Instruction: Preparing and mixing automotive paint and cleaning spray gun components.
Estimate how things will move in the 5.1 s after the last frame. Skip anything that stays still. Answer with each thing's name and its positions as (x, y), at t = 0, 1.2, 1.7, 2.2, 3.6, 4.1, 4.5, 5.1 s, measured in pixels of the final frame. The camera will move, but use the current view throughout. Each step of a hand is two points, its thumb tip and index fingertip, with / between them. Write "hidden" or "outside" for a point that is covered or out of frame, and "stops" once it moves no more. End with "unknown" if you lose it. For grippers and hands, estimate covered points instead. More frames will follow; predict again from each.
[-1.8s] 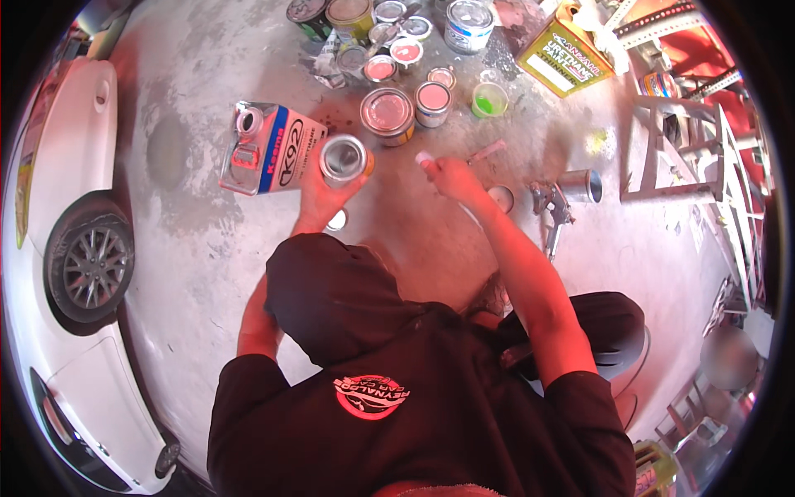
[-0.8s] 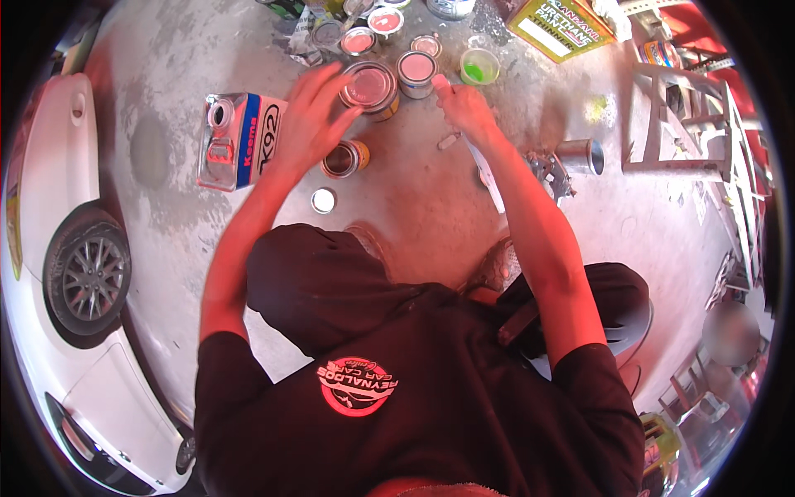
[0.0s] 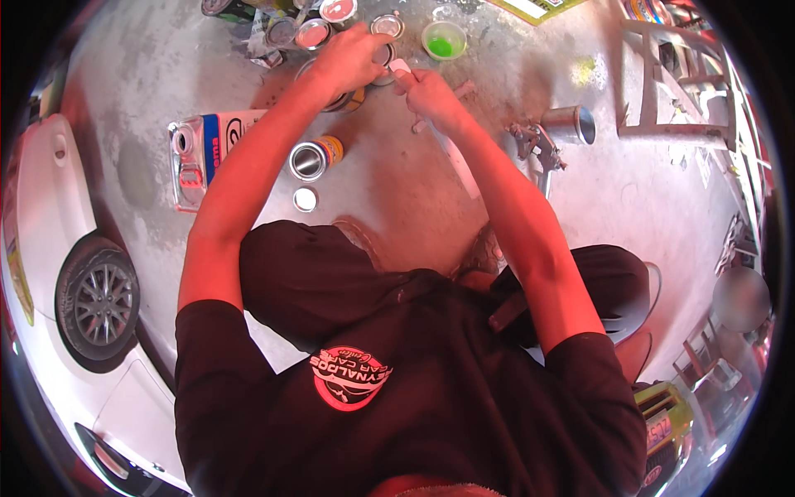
long flat metal spatula: (448, 147) (457, 136) (448, 147) (452, 124) (459, 128) (453, 132) (456, 132) (421, 124)
small paint can with pale label: (383, 67) (384, 72) (379, 74) (382, 77) (395, 63) (393, 61) (395, 64) (394, 54)
right hand: (393, 71)/(396, 90) (397, 69)/(411, 89) (393, 76)/(400, 100) (394, 73)/(412, 97) (396, 69)/(413, 91) (391, 74)/(408, 100) (394, 73)/(410, 98) (408, 57)/(397, 81)

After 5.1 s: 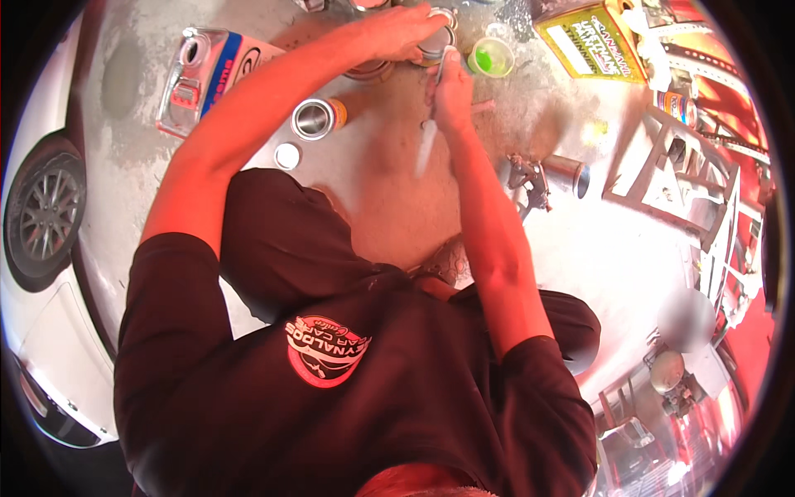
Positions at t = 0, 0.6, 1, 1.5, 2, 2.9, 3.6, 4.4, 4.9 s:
long flat metal spatula: (431, 121) (457, 149) (473, 142) (485, 122) (491, 151) (457, 141) (501, 148) (487, 155) (488, 151)
small paint can with pale label: (432, 46) (425, 51) (426, 52) (427, 53) (431, 66) (433, 67) (423, 67) (414, 65) (419, 69)
small round paint can lid: (434, 40) (425, 46) (426, 48) (427, 49) (431, 62) hidden (423, 63) (413, 61) (420, 65)
left hand: (415, 59)/(445, 27) (416, 59)/(443, 24) (415, 64)/(442, 35) (418, 64)/(436, 40) (415, 82)/(432, 43) (414, 86)/(434, 48) (409, 86)/(433, 46) (388, 73)/(432, 47) (403, 81)/(436, 54)
right hand: (446, 54)/(423, 72) (434, 67)/(427, 88) (428, 71)/(431, 88) (435, 67)/(441, 86) (446, 75)/(456, 100) (443, 72)/(432, 102) (439, 85)/(446, 96) (444, 70)/(443, 96) (448, 84)/(443, 98)

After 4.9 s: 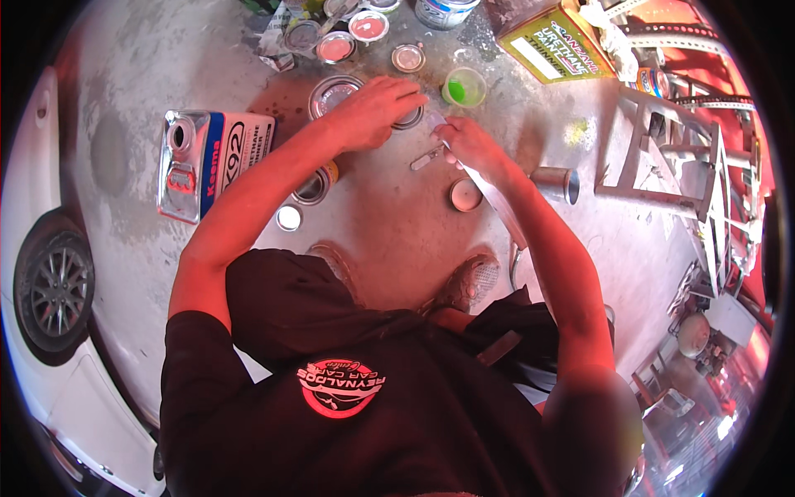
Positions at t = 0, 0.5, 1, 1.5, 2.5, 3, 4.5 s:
long flat metal spatula: (484, 186) (485, 188) (482, 195) (431, 135) (478, 195) (481, 208) (447, 193)
small paint can with pale label: (409, 117) (411, 131) (407, 132) (411, 134) (411, 138) (411, 131) (403, 136)
small round paint can lid: (409, 113) (411, 128) (407, 129) (411, 132) hidden hidden (322, 88)
left hand: (395, 130)/(423, 100) (395, 143)/(424, 113) (400, 146)/(412, 109) (403, 152)/(421, 111) (411, 149)/(421, 114) (412, 145)/(420, 119) (331, 55)/(345, 71)
right hand: (438, 128)/(435, 141) (442, 134)/(442, 148) (431, 134)/(439, 151) (424, 129)/(442, 141) (420, 130)/(426, 155) (439, 128)/(434, 155) (441, 132)/(434, 135)

